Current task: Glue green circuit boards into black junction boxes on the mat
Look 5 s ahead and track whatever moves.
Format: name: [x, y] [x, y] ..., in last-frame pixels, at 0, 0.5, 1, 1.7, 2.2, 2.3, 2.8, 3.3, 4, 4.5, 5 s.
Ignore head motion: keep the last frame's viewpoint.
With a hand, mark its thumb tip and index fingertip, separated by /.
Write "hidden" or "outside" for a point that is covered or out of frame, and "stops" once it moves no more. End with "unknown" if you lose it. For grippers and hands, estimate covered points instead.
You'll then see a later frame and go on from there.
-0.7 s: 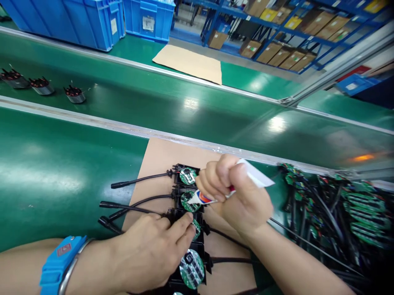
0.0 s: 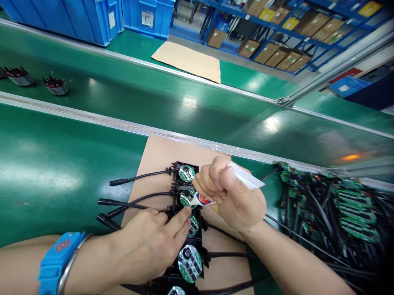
white glue tube: [226, 188] [230, 182] [256, 198] [228, 222] [232, 214] [230, 211] [267, 281] outside [256, 286] outside outside
left hand: [170, 246]/[190, 220] [169, 245]/[189, 221] [177, 270]/[191, 250] [180, 275]/[189, 252] [178, 274]/[188, 253] [179, 275]/[189, 253] outside outside outside outside outside
right hand: [227, 167]/[225, 192] [233, 161]/[231, 186] [270, 172]/[257, 204] [234, 204]/[231, 231] [240, 196]/[235, 220] [235, 194]/[230, 218] [312, 287]/outside outside [275, 287]/outside unknown

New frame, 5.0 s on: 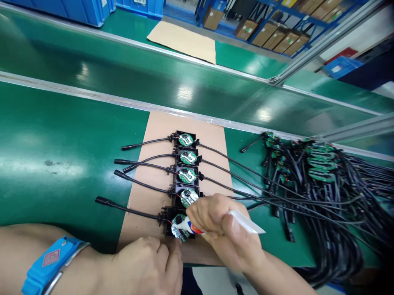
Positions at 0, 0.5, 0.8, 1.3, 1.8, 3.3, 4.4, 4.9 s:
white glue tube: [220, 225] [236, 242] [238, 235] [235, 243] [238, 260] [239, 139] stops
round green circuit board with black cables: [181, 227] [181, 227] [181, 227] [181, 227] [181, 227] [186, 224] [176, 219] [175, 219]
left hand: [168, 267]/[177, 256] [168, 271]/[180, 257] [170, 271]/[182, 258] [169, 273]/[180, 259] outside [158, 227]/[159, 232] [163, 219]/[162, 229] [158, 213]/[155, 215]
right hand: [234, 218]/[226, 233] [257, 239]/[243, 250] [254, 226]/[243, 241] [247, 259]/[240, 255] outside/[237, 289] [229, 243]/[215, 240] [190, 235]/[180, 217] [187, 233]/[179, 219]

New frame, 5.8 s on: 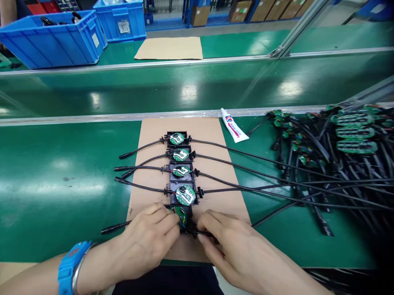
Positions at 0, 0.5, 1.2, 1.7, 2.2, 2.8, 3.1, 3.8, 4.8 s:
round green circuit board with black cables: [180, 216] [181, 215] [181, 213] [180, 233] stops
left hand: [171, 235]/[179, 235] [170, 238]/[191, 219] [176, 241]/[191, 218] [159, 190]/[165, 189] [167, 190]/[168, 192] [167, 189]/[171, 192] [167, 194]/[169, 198] [178, 204]/[185, 203] [177, 213]/[196, 192]
right hand: [207, 233]/[204, 238] [204, 222]/[200, 231] [204, 221]/[193, 222] [213, 194]/[204, 188] [214, 200]/[207, 208] [195, 203]/[183, 190] [196, 206]/[184, 191] [210, 204]/[208, 210] [208, 192]/[202, 196]

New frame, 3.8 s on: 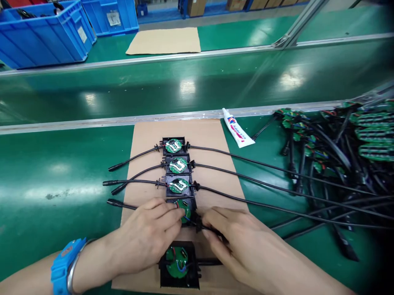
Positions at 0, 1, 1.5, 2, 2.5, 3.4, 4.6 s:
round green circuit board with black cables: [183, 211] [184, 208] [183, 225] stops
left hand: [173, 228]/[182, 224] [174, 237]/[195, 211] [153, 189]/[162, 183] [157, 186]/[161, 182] [160, 183]/[166, 175] [159, 188]/[159, 194] [175, 203]/[181, 206]
right hand: [211, 227]/[208, 235] [208, 213]/[201, 216] [206, 189]/[197, 182] [203, 197]/[198, 200] [188, 195]/[184, 192] [190, 206]/[184, 197] [202, 200]/[200, 209]

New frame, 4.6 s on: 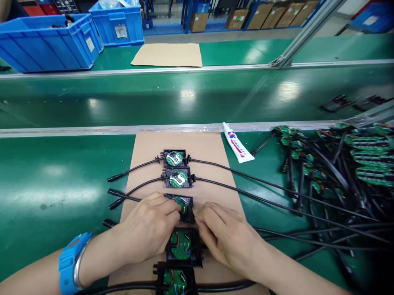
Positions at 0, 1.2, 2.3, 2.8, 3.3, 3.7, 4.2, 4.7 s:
left hand: [174, 220]/[180, 223] [176, 229]/[194, 212] [160, 176]/[166, 178] [161, 177]/[166, 181] [167, 177]/[162, 192] [163, 182]/[155, 190] [160, 195]/[173, 184] [171, 196]/[179, 199]
right hand: [201, 218]/[200, 228] [203, 210]/[195, 216] [194, 189]/[190, 190] [187, 187]/[183, 185] [189, 193]/[182, 187] [188, 193]/[182, 190] [197, 198]/[182, 186] [199, 196]/[201, 205]

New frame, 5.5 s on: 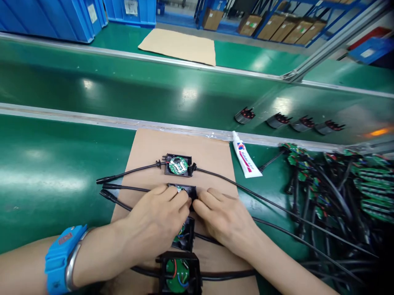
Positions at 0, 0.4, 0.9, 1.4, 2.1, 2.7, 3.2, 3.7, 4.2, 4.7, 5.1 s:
round green circuit board with black cables: [179, 166] [179, 166] [179, 166] [184, 166] [177, 166] [173, 178] [173, 178] [174, 180] [178, 178] stops
round green circuit board with black cables: [183, 195] [182, 195] [184, 204] [177, 207] stops
left hand: [174, 214]/[186, 206] [170, 213]/[192, 204] [170, 221]/[193, 214] [155, 163]/[159, 165] [165, 164]/[161, 165] [158, 171]/[157, 179] [155, 170]/[158, 170] [154, 185]/[167, 172] [171, 188]/[173, 189] [169, 191]/[181, 185] [168, 189]/[183, 183]
right hand: [203, 203]/[200, 214] [206, 198]/[200, 202] [207, 209]/[204, 222] [213, 181]/[202, 181] [189, 176]/[183, 173] [184, 190]/[179, 193] [185, 190]/[180, 193] [196, 200]/[182, 187] [194, 181]/[192, 188] [196, 185]/[190, 190] [194, 181]/[191, 187]

